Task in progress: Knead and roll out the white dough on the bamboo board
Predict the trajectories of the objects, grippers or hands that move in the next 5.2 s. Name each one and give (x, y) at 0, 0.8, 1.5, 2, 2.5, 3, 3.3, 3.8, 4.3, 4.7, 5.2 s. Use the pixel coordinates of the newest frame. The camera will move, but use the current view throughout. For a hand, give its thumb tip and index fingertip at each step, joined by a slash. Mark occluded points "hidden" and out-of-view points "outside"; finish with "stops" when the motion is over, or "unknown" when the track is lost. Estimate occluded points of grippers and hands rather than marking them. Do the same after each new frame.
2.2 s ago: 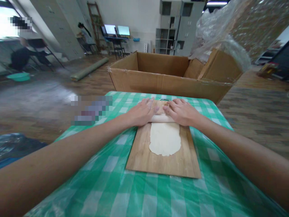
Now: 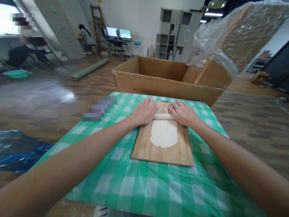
wooden rolling pin: (163, 116) (166, 131) (162, 114) (161, 116) (163, 126) (162, 123) (161, 119) (160, 115) (160, 116) (160, 112) (159, 111)
left hand: (158, 107)/(154, 99) (161, 140)/(155, 121) (157, 105)/(153, 101) (156, 109)/(153, 103) (159, 133)/(154, 118) (157, 124)/(154, 115) (154, 113)/(151, 108) (154, 109)/(150, 102) (156, 109)/(152, 105) (152, 107)/(150, 109) (152, 103)/(152, 101)
right hand: (170, 110)/(170, 108) (172, 139)/(177, 120) unknown

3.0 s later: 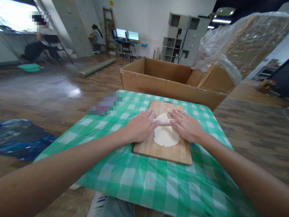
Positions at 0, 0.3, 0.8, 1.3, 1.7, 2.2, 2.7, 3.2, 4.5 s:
wooden rolling pin: (164, 122) (163, 118) (162, 115) (162, 115) (162, 112) (161, 111) (164, 116) (163, 114) (163, 122)
left hand: (159, 122)/(156, 114) (157, 112)/(154, 108) (156, 108)/(153, 102) (159, 108)/(155, 105) (155, 107)/(153, 109) (155, 103)/(155, 101) (161, 114)/(155, 104) (160, 108)/(156, 102) (162, 131)/(157, 118)
right hand: (170, 122)/(170, 112) (169, 112)/(166, 108) unknown

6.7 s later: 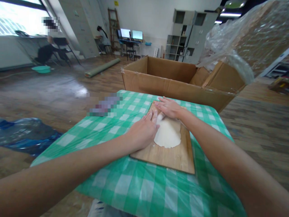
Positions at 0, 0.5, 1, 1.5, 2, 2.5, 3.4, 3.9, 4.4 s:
wooden rolling pin: (160, 118) (155, 117) (166, 118) (158, 111) (168, 120) (170, 115) (170, 117) (166, 125) (162, 115)
left hand: (160, 125)/(158, 112) (155, 120)/(151, 110) (169, 125)/(165, 112) (155, 109)/(156, 107) (164, 121)/(164, 114) (168, 111)/(169, 104) (167, 113)/(163, 109) (159, 132)/(156, 120) (157, 108)/(155, 104)
right hand: (157, 107)/(153, 104) (152, 105)/(149, 102) (171, 110)/(168, 105) (161, 102)/(161, 102) (175, 125)/(175, 121) (175, 116)/(175, 112) (176, 118)/(176, 114) (176, 133)/(176, 121) (168, 110)/(166, 107)

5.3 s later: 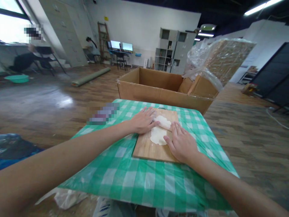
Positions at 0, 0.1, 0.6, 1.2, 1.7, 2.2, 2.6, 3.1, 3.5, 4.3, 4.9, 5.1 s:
wooden rolling pin: (164, 126) (165, 124) (165, 118) (166, 122) (164, 123) (162, 115) (164, 118) (163, 127) (167, 121) (167, 118) (163, 128) (162, 123)
left hand: (159, 123)/(158, 115) (161, 121)/(160, 113) (166, 111)/(164, 104) (163, 117)/(160, 110) (162, 121)/(158, 112) (162, 108)/(157, 103) (162, 113)/(158, 106) (159, 124)/(160, 119) (164, 117)/(166, 112) (166, 114)/(165, 112) (160, 128)/(156, 118) (159, 119)/(156, 111)
right hand: (166, 136)/(172, 123) (166, 132)/(173, 120) (171, 118)/(169, 114) (168, 124)/(173, 116) (166, 125)/(169, 118) (165, 113)/(162, 108) unknown

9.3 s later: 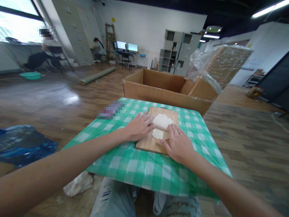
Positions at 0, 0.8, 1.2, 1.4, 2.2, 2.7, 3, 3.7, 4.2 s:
wooden rolling pin: (161, 127) (167, 118) (167, 116) (163, 116) (187, 105) (185, 106) (187, 107) (157, 129) (158, 128)
flat white dough: (162, 127) (162, 127) (162, 127) (162, 127) (163, 127) (164, 122) (161, 120) (159, 133) (159, 133)
left hand: (154, 127)/(155, 119) (166, 111)/(167, 107) (167, 108)/(165, 103) (159, 103)/(158, 99) (164, 120)/(162, 114) (167, 115)/(164, 112) (158, 114)/(155, 112) (145, 116)/(147, 115) (156, 118)/(156, 117)
right hand: (160, 140)/(168, 126) (173, 118)/(170, 113) (172, 116)/(170, 113) (170, 120)/(170, 117) (188, 117)/(190, 119) (187, 119)/(188, 120) (187, 119)/(190, 120) (165, 134)/(170, 133) (162, 124)/(162, 118)

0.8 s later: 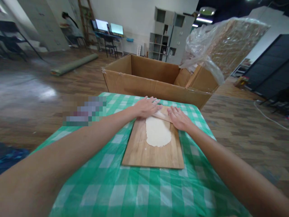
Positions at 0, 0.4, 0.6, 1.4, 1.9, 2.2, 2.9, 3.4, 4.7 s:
wooden rolling pin: (162, 116) (162, 114) (157, 116) (186, 101) (184, 102) (186, 103) (151, 134) (152, 132) (153, 136)
flat white dough: (158, 131) (158, 131) (158, 131) (157, 129) (159, 123) (155, 121) (154, 139) stops
left hand: (161, 109)/(161, 103) (161, 105)/(159, 99) (151, 100)/(151, 94) (159, 121)/(156, 113) (162, 114)/(159, 111) (151, 115)/(147, 111) (132, 122)/(136, 119) (149, 120)/(148, 117) (151, 127)/(148, 118)
right hand: (170, 117)/(165, 110) (168, 114)/(165, 111) (166, 121)/(165, 116) (187, 116)/(190, 117) (186, 118)/(188, 118) (187, 118)/(189, 119) (161, 140)/(167, 138) (157, 127)/(157, 119) (158, 133)/(159, 120)

